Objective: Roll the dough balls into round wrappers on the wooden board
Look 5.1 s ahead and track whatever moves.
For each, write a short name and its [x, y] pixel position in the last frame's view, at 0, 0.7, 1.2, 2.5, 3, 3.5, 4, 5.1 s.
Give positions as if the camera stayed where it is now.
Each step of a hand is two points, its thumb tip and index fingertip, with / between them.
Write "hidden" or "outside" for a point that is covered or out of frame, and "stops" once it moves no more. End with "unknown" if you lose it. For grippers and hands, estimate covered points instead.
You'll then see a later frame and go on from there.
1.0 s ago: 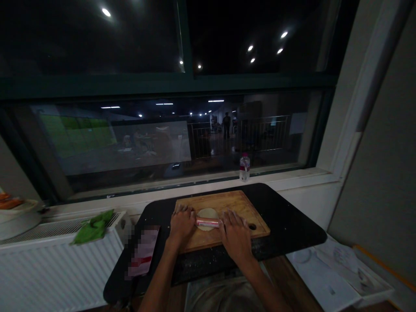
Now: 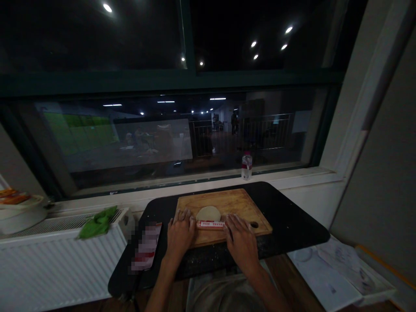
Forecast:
wooden rolling pin with red and white label: [210, 224] [210, 218] [209, 215] [208, 214] [208, 214] [208, 214] [208, 214] [209, 225]
left hand: [191, 219]/[192, 213] [193, 212]/[193, 205] [203, 222]/[202, 213] [204, 222]/[202, 214] [205, 223]/[202, 213] [206, 223]/[202, 213] [197, 212]/[199, 209] [201, 227]/[203, 216]
right hand: [226, 225]/[222, 216] [222, 210]/[221, 206] [215, 210]/[213, 202] [210, 227]/[207, 207] [208, 226]/[207, 208] [209, 226]/[207, 208] [214, 211]/[208, 207] [220, 225]/[214, 222]

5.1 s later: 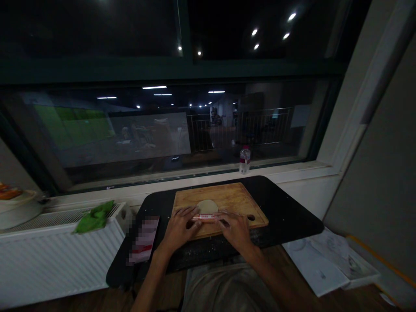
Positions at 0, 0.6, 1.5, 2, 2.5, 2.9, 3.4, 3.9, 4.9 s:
wooden rolling pin with red and white label: [207, 218] [208, 212] [209, 212] [208, 213] [208, 212] [209, 215] [209, 219] [207, 208] [208, 209]
left hand: [199, 220]/[201, 209] [201, 218]/[201, 206] [204, 216]/[202, 208] [204, 216]/[203, 208] [200, 211]/[201, 204] [198, 213]/[200, 204] [200, 224]/[200, 210] [199, 208]/[202, 200] [203, 217]/[205, 203]
right hand: [217, 218]/[212, 215] [212, 215]/[210, 204] [208, 218]/[210, 202] [208, 218]/[211, 204] [213, 209]/[211, 203] [216, 211]/[211, 204] [215, 220]/[214, 206] [211, 207]/[208, 203] [208, 219]/[208, 204]

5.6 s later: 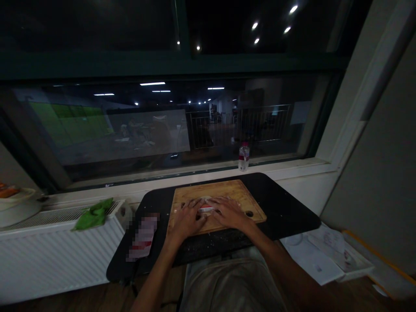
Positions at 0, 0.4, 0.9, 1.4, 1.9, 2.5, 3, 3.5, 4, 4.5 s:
wooden rolling pin with red and white label: [207, 209] [206, 210] [206, 215] [206, 209] [206, 204] [210, 192] [210, 192] [207, 200] [207, 201] [208, 203]
left hand: [204, 213]/[206, 200] [195, 214]/[201, 203] [194, 222]/[203, 213] [194, 204]/[198, 194] [196, 197]/[197, 193] [210, 213]/[208, 197] [209, 215]/[208, 197] [192, 194]/[194, 194] [193, 197]/[195, 189] [193, 201]/[197, 194]
right hand: [210, 211]/[204, 201] [212, 212]/[204, 203] [216, 218]/[204, 214] [213, 203]/[206, 203] [213, 206]/[210, 200] [218, 195]/[217, 191] [218, 195]/[216, 190] [215, 199]/[211, 195] [215, 197]/[213, 197] [218, 192]/[215, 188]

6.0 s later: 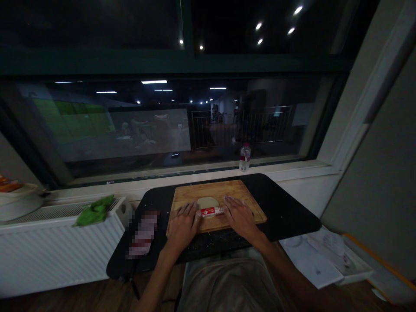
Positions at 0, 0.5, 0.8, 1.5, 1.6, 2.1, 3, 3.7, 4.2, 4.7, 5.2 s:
wooden rolling pin with red and white label: [210, 211] [209, 206] stops
left hand: [198, 213]/[199, 204] [197, 205]/[198, 198] [201, 201]/[199, 195] [207, 216]/[209, 194] [205, 217]/[209, 194] [207, 216]/[209, 197] [207, 215]/[206, 196] [203, 217]/[205, 195] [203, 216]/[204, 197] [207, 215]/[207, 198] [210, 214]/[207, 198]
right hand: [224, 206]/[221, 198] [221, 198]/[217, 193] [217, 191]/[214, 191] [216, 193]/[218, 197] stops

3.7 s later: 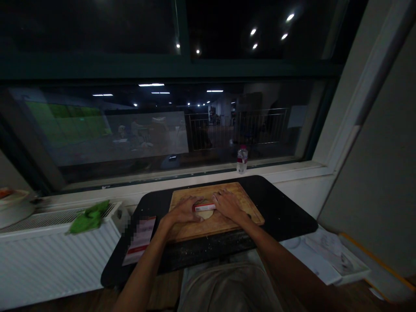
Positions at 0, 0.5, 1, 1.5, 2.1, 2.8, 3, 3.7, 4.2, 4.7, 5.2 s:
right hand: [213, 196]/[214, 198] [213, 196]/[214, 198] [213, 197]/[214, 199] [213, 197]/[214, 199] [212, 197]/[214, 199] [209, 215]/[207, 201] stops

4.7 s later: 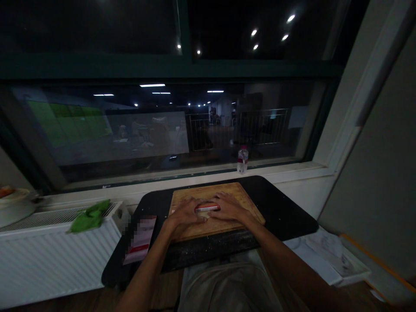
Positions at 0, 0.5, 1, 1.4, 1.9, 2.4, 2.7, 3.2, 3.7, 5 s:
right hand: [209, 215]/[207, 202] [208, 216]/[207, 203] [211, 218]/[207, 203] [210, 218]/[208, 203] [210, 213]/[206, 203] [211, 218]/[207, 203] [211, 219]/[207, 203] [211, 220]/[206, 198] [213, 219]/[203, 201] [213, 220]/[207, 221]

